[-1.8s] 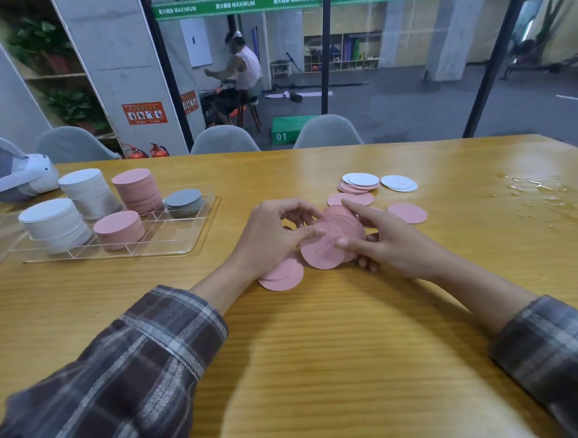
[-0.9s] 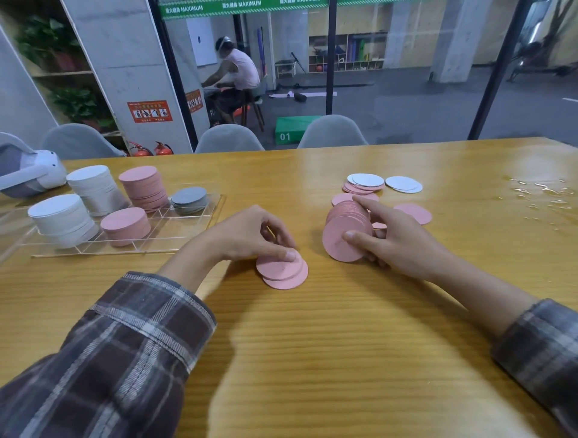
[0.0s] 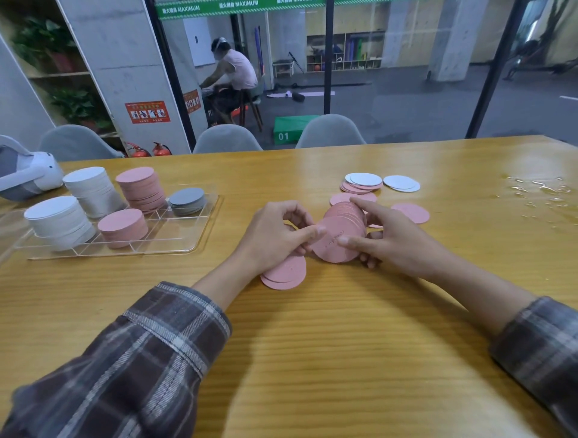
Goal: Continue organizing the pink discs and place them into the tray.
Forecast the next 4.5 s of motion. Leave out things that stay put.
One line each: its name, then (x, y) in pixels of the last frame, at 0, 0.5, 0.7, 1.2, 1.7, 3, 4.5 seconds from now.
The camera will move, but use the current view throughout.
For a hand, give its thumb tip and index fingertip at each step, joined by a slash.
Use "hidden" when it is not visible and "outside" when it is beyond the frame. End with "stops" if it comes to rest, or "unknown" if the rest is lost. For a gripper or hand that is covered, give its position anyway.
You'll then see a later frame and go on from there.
pink disc: (283, 267) (283, 267) (284, 267) (320, 249) (339, 243) hidden hidden
pink disc: (284, 275) (284, 275) (284, 275) (284, 275) (284, 275) (338, 245) hidden
left hand: (323, 230)/(309, 230) (300, 254)/(302, 249) (302, 260)/(297, 251) (317, 237)/(308, 230) (328, 230)/(320, 228) (332, 234)/(322, 229) (330, 236)/(316, 196)

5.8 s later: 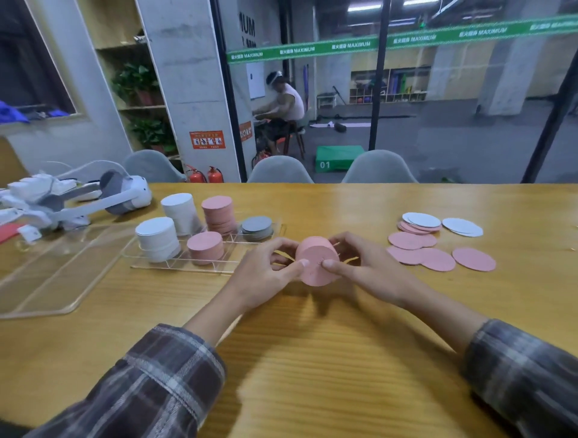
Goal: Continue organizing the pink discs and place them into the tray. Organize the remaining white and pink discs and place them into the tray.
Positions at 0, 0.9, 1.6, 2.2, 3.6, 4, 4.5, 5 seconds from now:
thick stack of pink discs: (317, 261) (201, 232) stops
small stack of white discs: (462, 227) (462, 227) (462, 227) (462, 227) (462, 227) (454, 221) (419, 236) (394, 265)
white disc: (422, 219) (422, 219) (422, 219) (422, 219) (422, 219) (419, 220) (389, 236) (360, 260)
pink disc: (406, 240) (406, 240) (406, 240) (406, 240) (406, 240) (401, 247) (376, 261) (350, 296)
pink disc: (423, 240) hidden hidden hidden hidden (419, 242) (396, 259) (373, 289)
pink disc: (406, 255) (406, 255) (406, 255) (406, 255) (406, 255) (401, 259) (370, 280) (343, 316)
pink disc: (436, 259) (436, 259) (436, 259) (436, 259) (436, 259) (435, 259) (409, 280) (386, 322)
pink disc: (474, 259) hidden hidden hidden hidden (468, 266) (445, 286) hidden
left hand: (306, 261)/(305, 249) (184, 225)/(191, 237) (201, 256)/(188, 215) (202, 252)/(186, 215) (400, 239)/(398, 225) (424, 226)/(423, 213) (394, 245)/(394, 232) (372, 270)/(363, 260)
right hand: (323, 261)/(325, 246) (205, 225)/(221, 237) (216, 245)/(209, 230) (211, 253)/(208, 235) (417, 240)/(422, 224) (426, 231)/(438, 215) (401, 247)/(407, 237) (377, 275)/(373, 260)

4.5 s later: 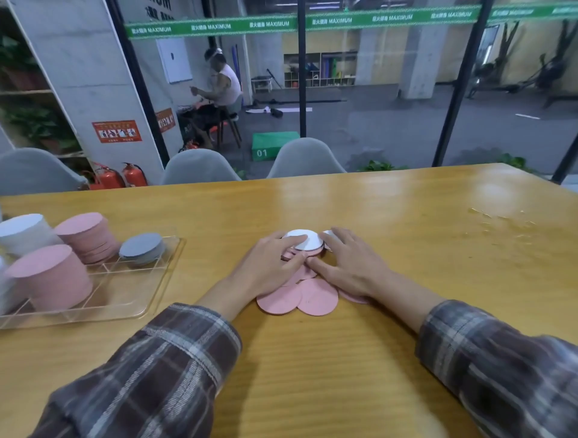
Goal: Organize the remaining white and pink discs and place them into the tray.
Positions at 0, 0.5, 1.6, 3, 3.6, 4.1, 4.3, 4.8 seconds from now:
small stack of white discs: (330, 239) (296, 286) (299, 271) (346, 263) (333, 265) (320, 273) (319, 273) (337, 264)
white disc: (303, 239) (266, 277) (263, 278) (305, 269) (308, 270) (314, 262) (319, 265) (337, 258)
white disc: hidden hidden hidden (308, 277) (302, 292) (302, 292) (302, 292) (306, 283)
pink disc: (284, 274) (247, 330) stops
pink disc: (305, 270) (273, 319) stops
pink disc: (278, 298) (236, 362) stops
pink disc: (316, 296) (284, 362) stops
pink disc: (356, 293) hidden (336, 315) stops
left hand: (303, 253)/(305, 236) (272, 293)/(265, 279) (266, 288)/(257, 269) (307, 279)/(291, 258) (295, 271)/(305, 247) (301, 260)/(301, 244) (307, 263)/(308, 245) (308, 284)/(297, 269)
right hand: (308, 257)/(318, 241) (275, 301)/(279, 276) (302, 267)/(304, 265) (347, 259)/(351, 261) (337, 256)/(329, 249) (332, 249)/(321, 266) (318, 268)/(315, 263) (336, 255)/(334, 248)

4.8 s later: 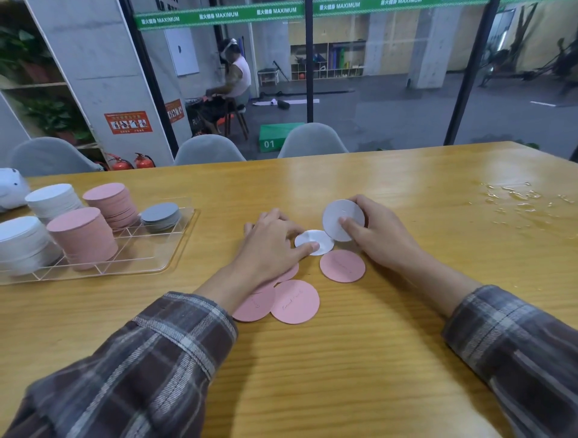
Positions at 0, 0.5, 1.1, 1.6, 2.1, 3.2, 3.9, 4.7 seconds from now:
small stack of white discs: (343, 220) (342, 221) (326, 225) (319, 224) (230, 221) outside (3, 227) (3, 227)
white disc: (314, 242) (317, 235) (326, 225) (319, 224) (229, 221) outside hidden hidden
left hand: (316, 242)/(306, 232) (302, 227)/(299, 224) (311, 229)/(300, 224) (302, 225)/(302, 220) (211, 224)/(209, 222) outside outside/(4, 204) (271, 242)/(264, 228)
right hand: (343, 214)/(340, 209) (348, 210)/(341, 216) (328, 220)/(325, 218) (323, 218)/(316, 210) (247, 215)/(243, 210) (6, 237)/(24, 215) (44, 219)/(54, 199) (285, 236)/(284, 220)

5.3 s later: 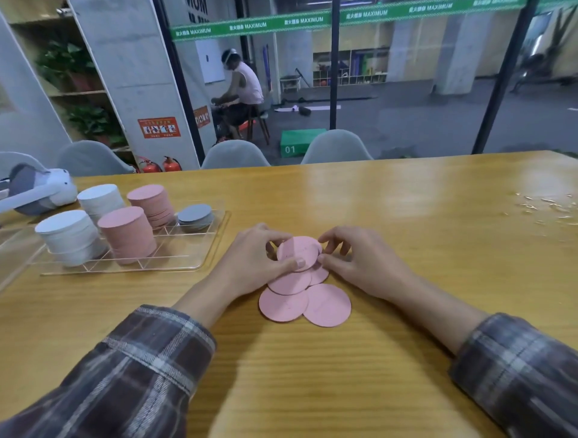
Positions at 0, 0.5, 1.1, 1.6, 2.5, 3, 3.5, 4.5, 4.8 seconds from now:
pink disc: (297, 254) (324, 245) (344, 235) (325, 239) (340, 236) (341, 234) (324, 243) (341, 236) (329, 238)
pink disc: hidden (296, 256) (300, 249) (315, 246) (339, 236) (340, 234) hidden hidden hidden
pink disc: hidden hidden hidden hidden (303, 257) (305, 256) (317, 248) (340, 236) hidden
pink disc: hidden hidden hidden hidden hidden hidden (300, 263) (306, 260) (315, 253)
left hand: (303, 261)/(295, 238) (305, 240)/(301, 239) (298, 252)/(295, 232) (306, 241)/(301, 230) (301, 256)/(294, 242) (302, 253)/(302, 237) (307, 240)/(301, 232) (305, 261)/(300, 245) (303, 242)/(300, 237)
right hand: (321, 256)/(320, 242) (318, 241)/(324, 239) (341, 227)/(343, 226) (329, 224)/(325, 235) (341, 230)/(341, 226) (343, 227)/(342, 225) (317, 242)/(316, 237) (342, 231)/(341, 229) (337, 227)/(327, 233)

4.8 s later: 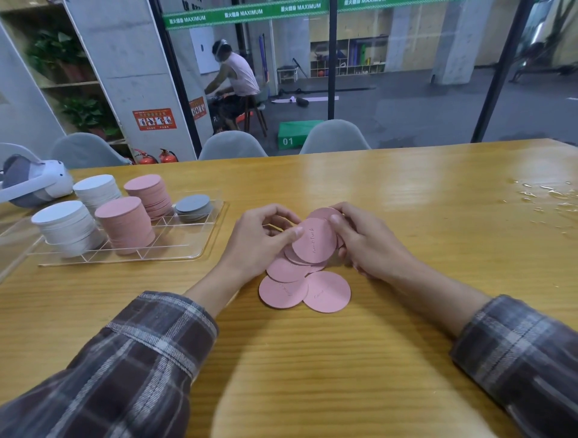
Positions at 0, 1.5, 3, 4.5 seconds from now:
pink disc: (287, 268) (287, 268) (315, 234) hidden
pink disc: (313, 263) (313, 263) (313, 263) (318, 234)
right hand: (336, 214)/(327, 221) (320, 227)/(320, 227) (335, 209)/(323, 223) (316, 228)/(317, 228)

